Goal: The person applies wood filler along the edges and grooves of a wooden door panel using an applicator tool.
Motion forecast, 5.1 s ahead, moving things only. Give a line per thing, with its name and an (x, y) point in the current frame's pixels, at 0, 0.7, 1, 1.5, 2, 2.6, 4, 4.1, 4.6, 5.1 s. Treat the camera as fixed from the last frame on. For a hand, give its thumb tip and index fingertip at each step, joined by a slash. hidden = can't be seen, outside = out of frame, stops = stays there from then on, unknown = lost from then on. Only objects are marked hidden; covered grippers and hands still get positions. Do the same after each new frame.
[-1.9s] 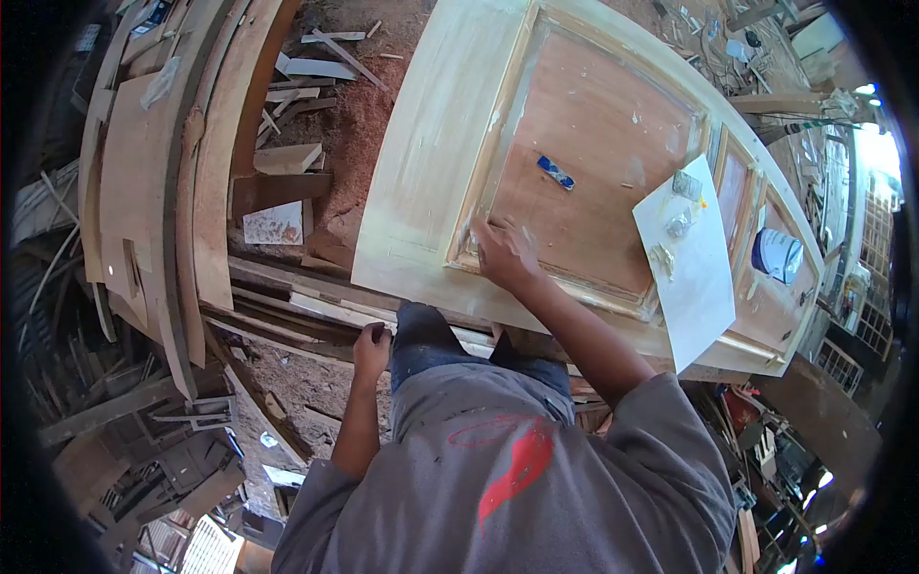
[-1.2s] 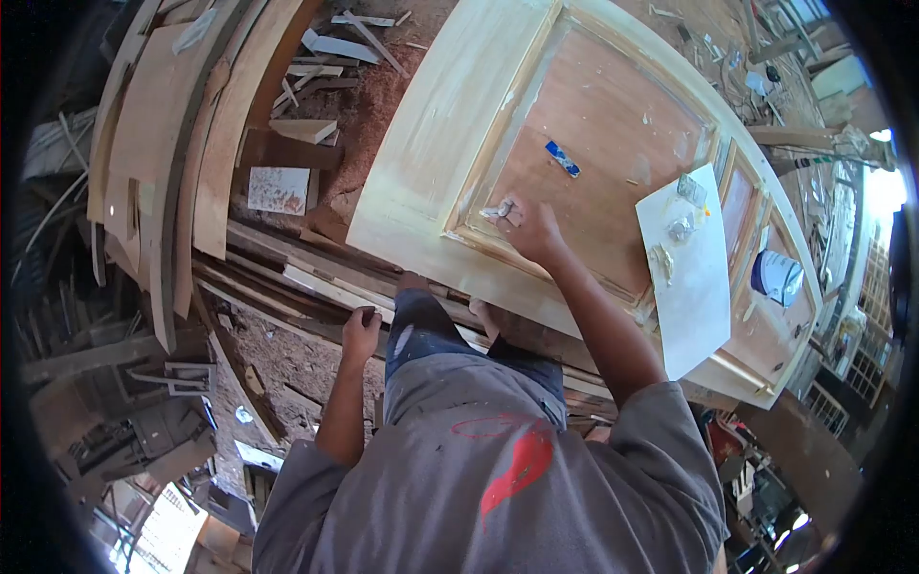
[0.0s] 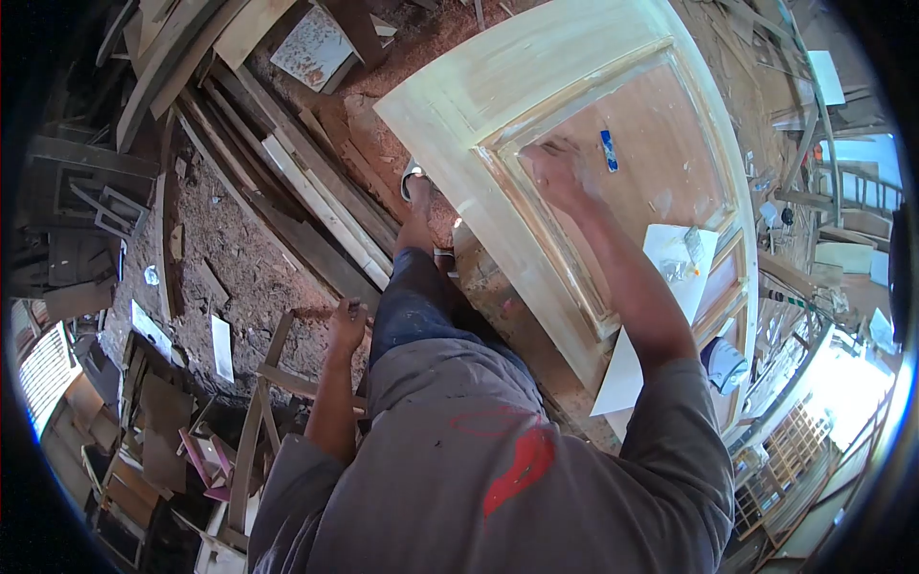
small filler-smeared applicator: (528, 155) (525, 176) (544, 208) (524, 173) (557, 231) (597, 296) (607, 318) (601, 312) (607, 329) (608, 323)
left hand: (364, 306)/(357, 300) (375, 271)/(370, 260) (443, 248)/(435, 228) (461, 257)/(455, 232) (464, 259)/(457, 236) (472, 257)/(465, 236) (660, 244)/(663, 231) (650, 233)/(656, 220) (602, 219)/(629, 216) (602, 220)/(630, 216)
right hand: (537, 164)/(525, 153) (528, 189)/(518, 183) (548, 225)/(538, 216) (530, 190)/(524, 183) (560, 249)/(556, 243) (597, 308)/(596, 302) (606, 318)/(611, 321) (601, 313)/(606, 314) (607, 322)/(611, 324) (607, 322)/(614, 323)

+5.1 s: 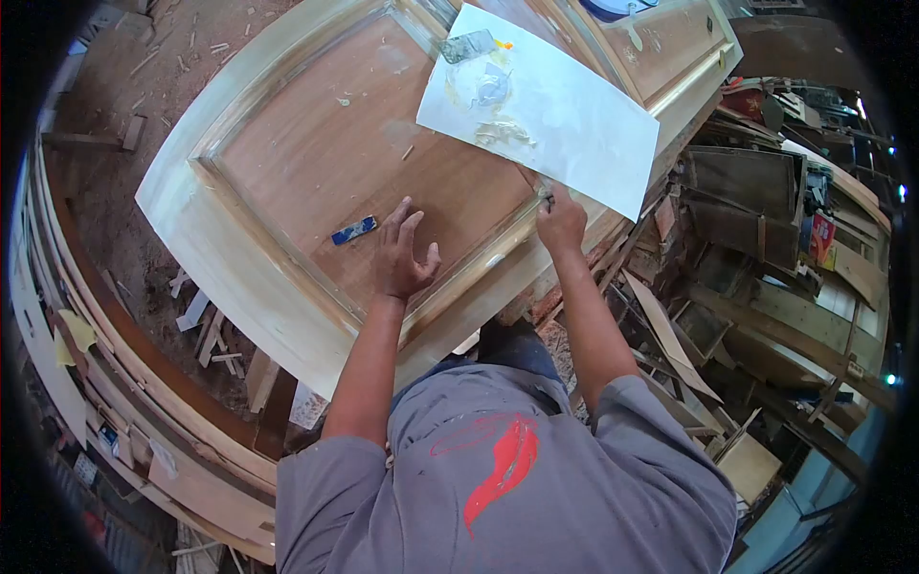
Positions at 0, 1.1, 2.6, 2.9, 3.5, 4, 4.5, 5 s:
small filler-smeared applicator: (547, 199) (552, 201) (523, 226) (524, 221) (466, 271) (404, 330) (428, 325) (401, 335)
left hand: (429, 245)/(420, 213) (431, 242)/(420, 210) (379, 258)/(351, 168) stops
right hand: (545, 201)/(548, 191) (548, 201)/(553, 196) (519, 229)/(524, 221) (519, 225)/(524, 215) (467, 275)/(469, 269) (405, 332)/(407, 331) (426, 329)/(427, 317) (399, 337)/(399, 329)

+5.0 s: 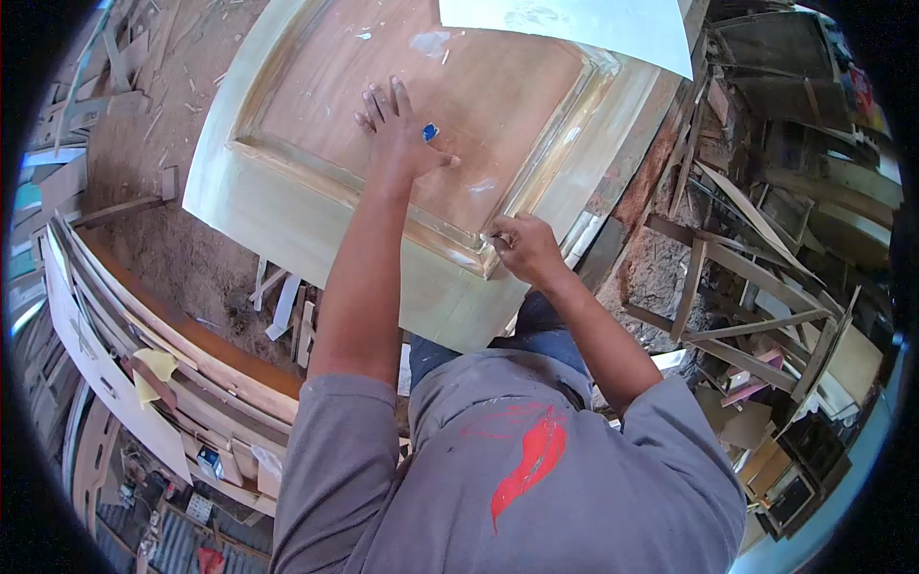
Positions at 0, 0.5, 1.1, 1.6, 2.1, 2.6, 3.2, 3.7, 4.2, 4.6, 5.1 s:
small filler-smeared applicator: (497, 238) (539, 220) (577, 203) (617, 169) (607, 157) (540, 168) (473, 253) (477, 262) (504, 194) (549, 136) (474, 248)
left hand: (453, 162)/(392, 81) (427, 163)/(391, 107) (491, 280)/(461, 223) (531, 274)/(470, 242) (543, 240)/(474, 227) (540, 261)/(510, 226) (545, 320)/(514, 324) (600, 294)/(569, 303) (602, 287)/(570, 298) (602, 279)/(568, 287) (606, 290)/(575, 300)
right hand: (495, 241)/(493, 231) (536, 228)/(534, 218) (575, 209)/(573, 200) (618, 174)/(612, 168) (607, 162)/(604, 154) (545, 170)/(535, 163) (481, 249)/(470, 256) (483, 256)/(475, 265) (514, 186)/(511, 197) (557, 125)/(551, 138) (476, 238)/(470, 257)

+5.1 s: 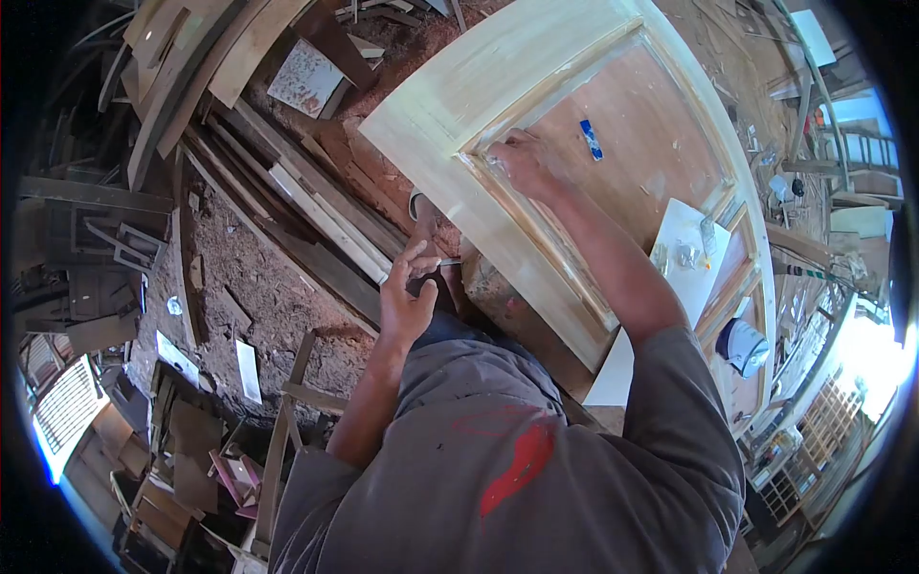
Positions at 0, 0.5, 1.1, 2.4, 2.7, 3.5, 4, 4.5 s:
small filler-smeared applicator: (494, 155) (551, 221) (601, 295) (595, 401) (597, 403) (622, 396) (624, 358) (633, 332)
white mixing board with filler: (682, 276) (682, 276) (682, 276) (679, 327) (674, 352) (667, 356) stops
left hand: (426, 282)/(423, 244) (437, 281)/(435, 241) (461, 283)/(465, 241) (659, 244)/(660, 227) (672, 277)/(678, 256) (691, 297)/(700, 275) (609, 311)/(640, 306) (635, 267)/(668, 261)
right hand: (504, 160)/(486, 149) (562, 232)/(546, 227) (607, 304)/(602, 298) (596, 405)/(599, 402) (598, 406)/(601, 403) (624, 400)/(628, 398) (624, 362)/(629, 358) (630, 335)/(634, 330)

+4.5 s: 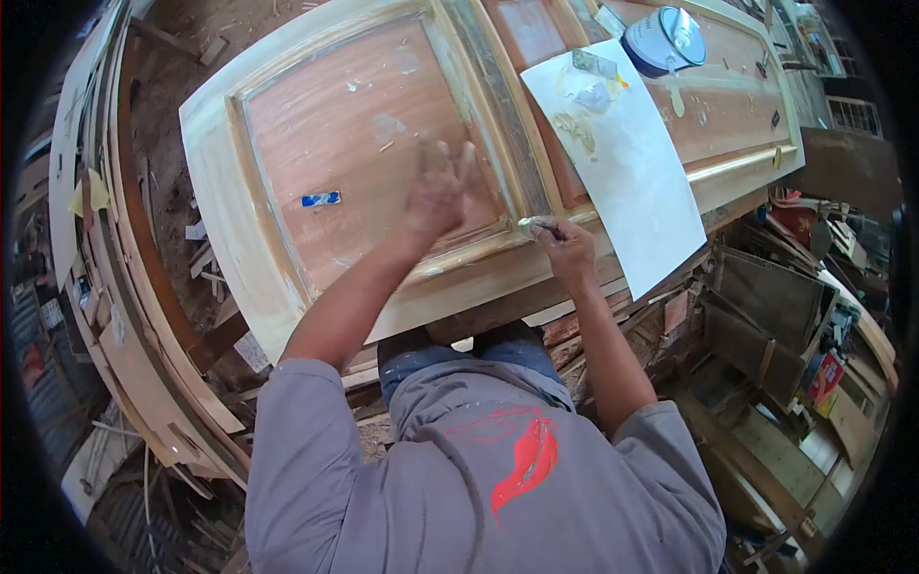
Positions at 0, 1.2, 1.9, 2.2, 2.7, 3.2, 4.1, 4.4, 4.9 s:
small filler-smeared applicator: (534, 224) (512, 214) (506, 217) (488, 169) (514, 217) (521, 232) (492, 240) (416, 269) (481, 243)
left hand: (459, 193)/(467, 147) (399, 189)/(385, 149) (399, 189)/(384, 150) (399, 189)/(385, 150) (398, 189)/(385, 150) (398, 189)/(388, 151) stops
right hand: (535, 230)/(533, 220) (515, 210)/(515, 207) (509, 210)/(502, 206) (503, 187)/(502, 189) (514, 218)/(521, 211) (517, 235)/(518, 228) (493, 240)/(492, 230) (420, 266)/(420, 257) (480, 242)/(482, 234)

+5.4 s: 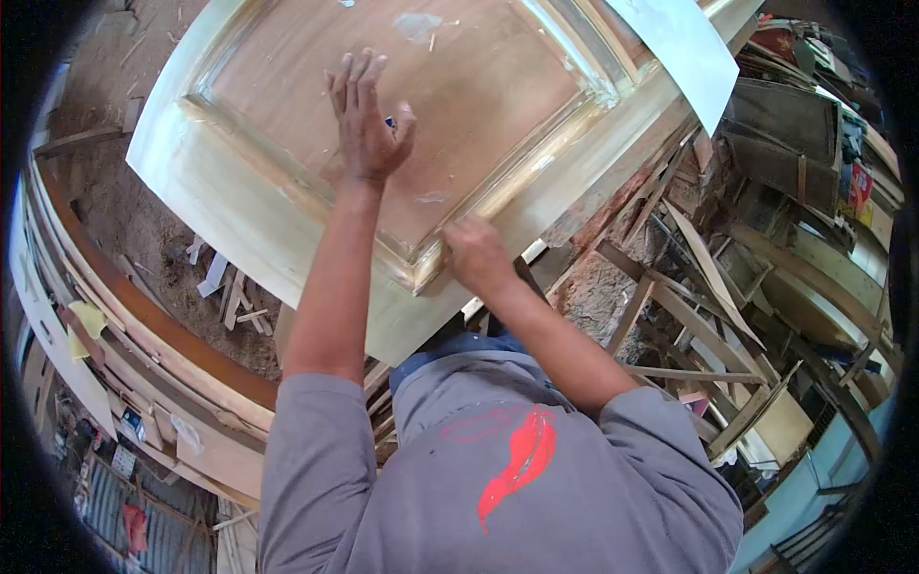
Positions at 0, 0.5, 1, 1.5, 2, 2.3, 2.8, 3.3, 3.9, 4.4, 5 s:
small filler-smeared applicator: (445, 241) (553, 175) (593, 105) (591, 98) (585, 100) (569, 112) (536, 144) (511, 164) (556, 158) (520, 161) (451, 220)
left hand: (397, 104)/(385, 55) (416, 136)/(416, 86) (420, 133)/(426, 83) stops
right hand: (447, 242)/(446, 239) (541, 180)/(547, 165) (586, 108)/(594, 97) (586, 101)/(596, 88) (582, 101)/(588, 89) (571, 115)/(573, 102) (541, 142)/(543, 133) (517, 167)/(517, 159) (553, 161)/(561, 148) (521, 166)/(522, 154) (455, 228)/(454, 221)

